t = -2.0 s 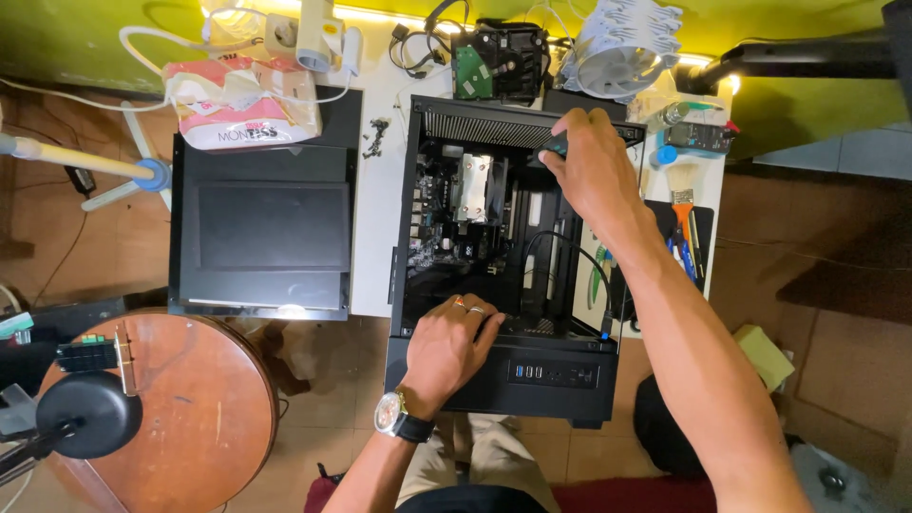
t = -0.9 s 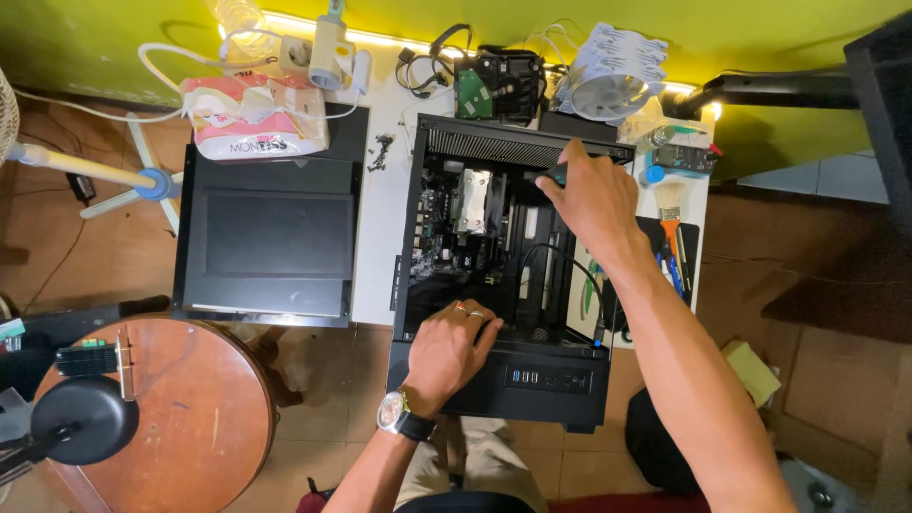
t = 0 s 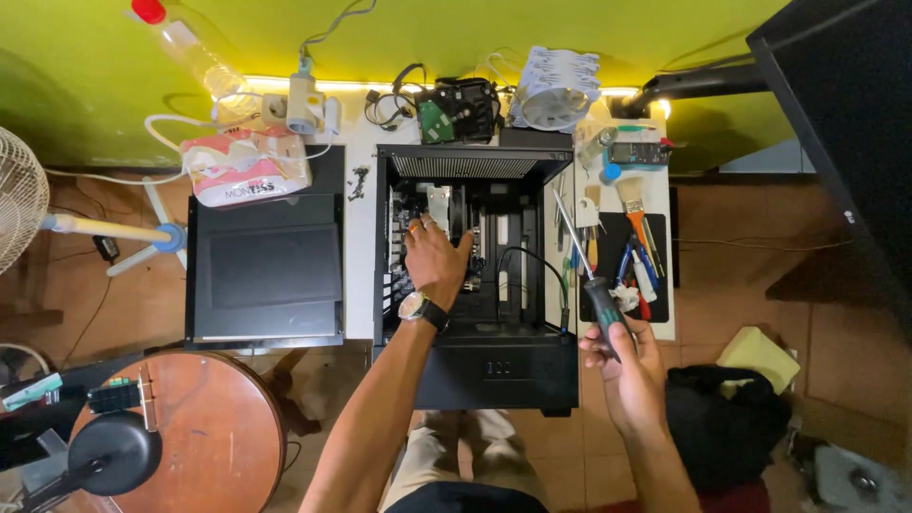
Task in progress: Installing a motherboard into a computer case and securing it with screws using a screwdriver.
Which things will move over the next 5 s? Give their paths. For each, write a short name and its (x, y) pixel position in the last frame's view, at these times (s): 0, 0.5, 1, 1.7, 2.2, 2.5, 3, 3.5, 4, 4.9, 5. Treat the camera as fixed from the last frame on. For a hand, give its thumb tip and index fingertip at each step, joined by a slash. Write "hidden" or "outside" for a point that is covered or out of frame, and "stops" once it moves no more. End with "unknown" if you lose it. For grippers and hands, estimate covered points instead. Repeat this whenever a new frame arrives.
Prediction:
screwdriver with dark green handle: (593, 282) (563, 294) (480, 300) (344, 297) (360, 292) (361, 292) (362, 297) (330, 309) (354, 290) (384, 276) (382, 275)
black internal cable: (536, 255) (536, 255) (536, 255) (534, 254) (536, 256) (532, 254) (524, 253) (524, 248) (510, 250) stops
left hand: (468, 234)/(422, 217) (470, 234)/(423, 217) (433, 291)/(473, 275) (367, 301)/(363, 295) (383, 296)/(378, 292) (383, 297)/(378, 293) (382, 301)/(380, 295) (342, 303)/(349, 303) (367, 309)/(353, 290) (382, 291)/(371, 273) (386, 294)/(372, 278)
right hand: (618, 331)/(618, 319) (584, 344)/(586, 331) (498, 359)/(511, 323) (471, 296)/(486, 293) (468, 296)/(478, 296) (468, 295)/(475, 297) (464, 292)/(468, 287) (480, 288)/(480, 280) (458, 320)/(456, 307) (460, 310)/(464, 292) (461, 302)/(459, 287)

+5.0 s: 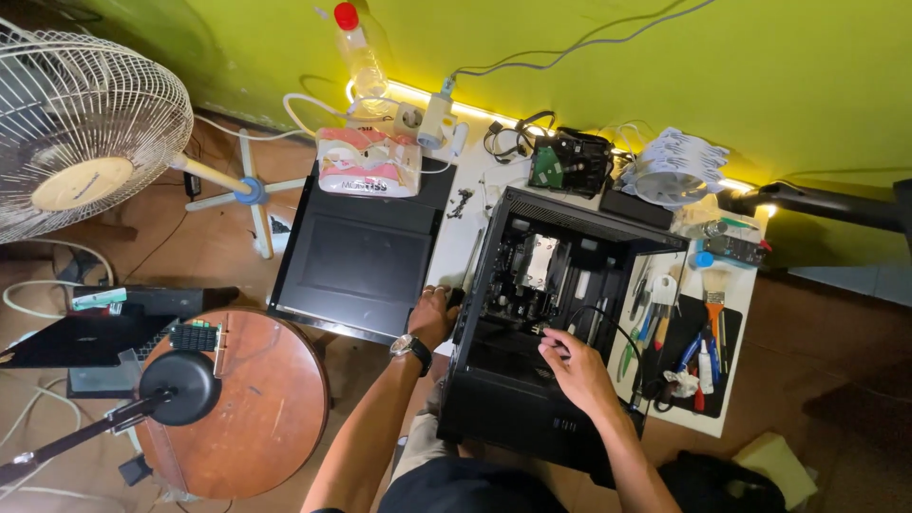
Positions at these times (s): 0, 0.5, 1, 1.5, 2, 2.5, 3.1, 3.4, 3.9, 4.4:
black internal cable: (607, 316) (607, 316) (597, 305) (588, 305) stops
left hand: (457, 310)/(447, 290) (446, 305)/(443, 298) (487, 319)/(470, 299) (487, 319)/(472, 301) (483, 326)/(464, 300) (479, 327)/(462, 300) (482, 314)/(453, 291) (487, 279)/(468, 250) (475, 304)/(474, 274) (480, 309)/(474, 276)
right hand: (545, 349)/(544, 333) (571, 340)/(572, 328) (537, 316)/(544, 309) (581, 254)/(577, 237) (559, 252)/(569, 227) (574, 286)/(581, 262) (618, 361)/(614, 344) (613, 404)/(609, 390) (600, 409)/(619, 387) (631, 408)/(595, 422)

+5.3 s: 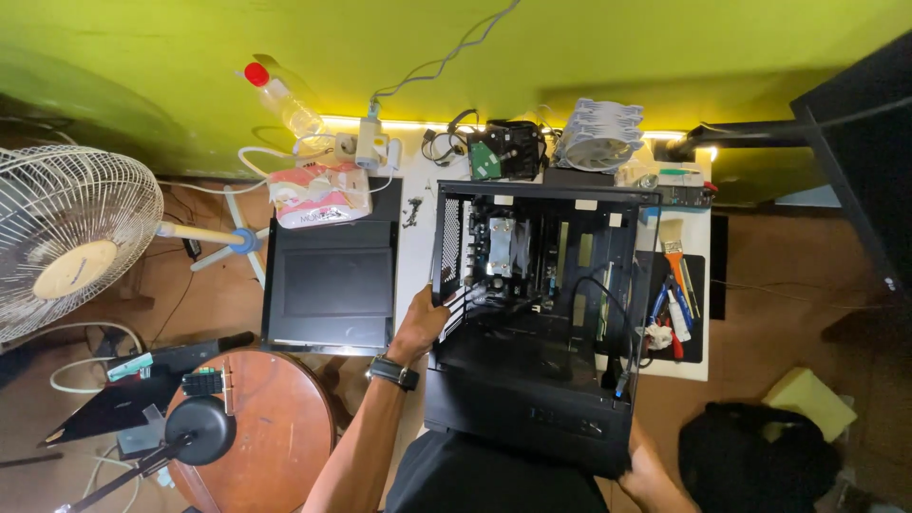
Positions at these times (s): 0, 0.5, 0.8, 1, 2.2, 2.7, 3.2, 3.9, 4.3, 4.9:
black computer case: (537, 325) (530, 321) (524, 316) (522, 316) (535, 309) (502, 304) (502, 297) (497, 298) stops
black internal cable: (593, 281) (593, 281) (593, 281) (593, 281) (593, 281) (593, 281) (593, 281) (502, 272) (506, 278) (512, 287)
left hand: (447, 312)/(456, 292) (440, 313)/(452, 287) (436, 309)/(450, 284) (432, 311)/(449, 284) (442, 288)/(436, 245) (411, 290)/(402, 270) (412, 288)/(403, 268) (421, 296)/(402, 261) (418, 296)/(408, 272) (414, 294)/(407, 269)
right hand: (633, 409)/(609, 415) (624, 406)/(596, 424) (622, 406)/(595, 415) (621, 405)/(599, 425) (617, 454)/(612, 400) (594, 398)/(581, 397) (595, 390)/(584, 401) (474, 298)/(458, 287) (486, 301)/(482, 301) (509, 290)/(518, 289)

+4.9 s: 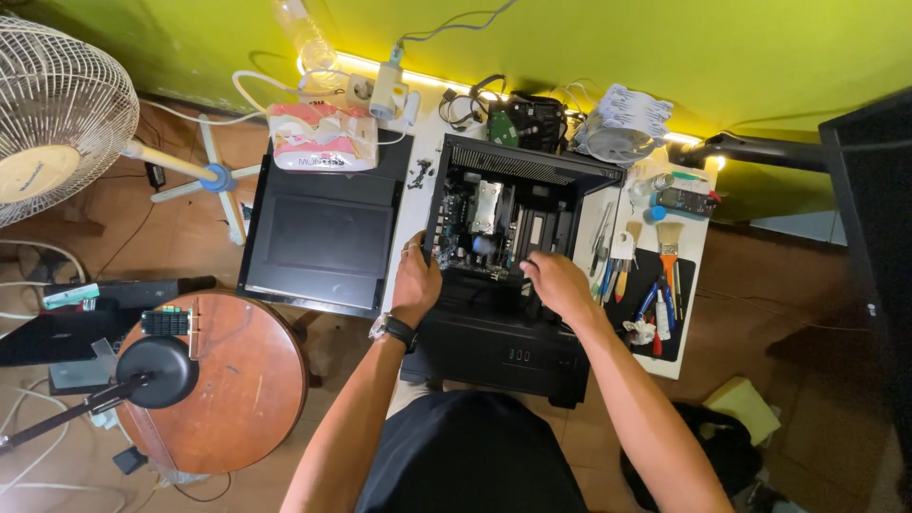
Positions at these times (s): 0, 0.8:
black internal cable: (523, 266) (540, 213)
right hand: (523, 268)/(530, 269) (533, 230)/(552, 208)

